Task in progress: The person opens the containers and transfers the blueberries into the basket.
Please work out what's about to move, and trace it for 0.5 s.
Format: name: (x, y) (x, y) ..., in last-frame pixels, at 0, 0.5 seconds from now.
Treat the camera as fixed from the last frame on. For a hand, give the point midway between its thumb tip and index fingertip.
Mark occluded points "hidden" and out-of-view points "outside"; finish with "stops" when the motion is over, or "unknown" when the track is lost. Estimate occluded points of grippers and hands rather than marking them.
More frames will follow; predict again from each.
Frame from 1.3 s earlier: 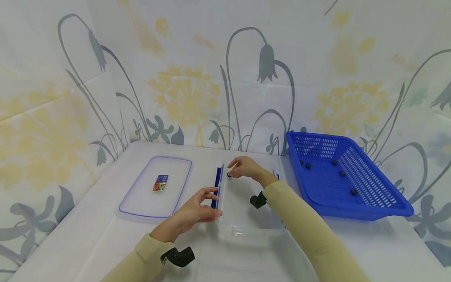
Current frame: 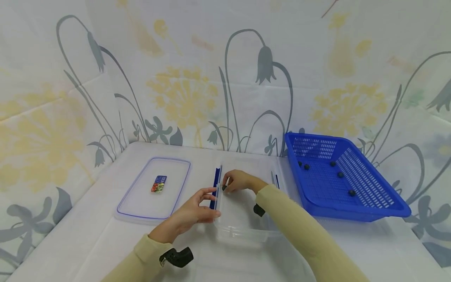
blueberry: (224, 187) (233, 165)
right hand: (227, 188) (235, 166)

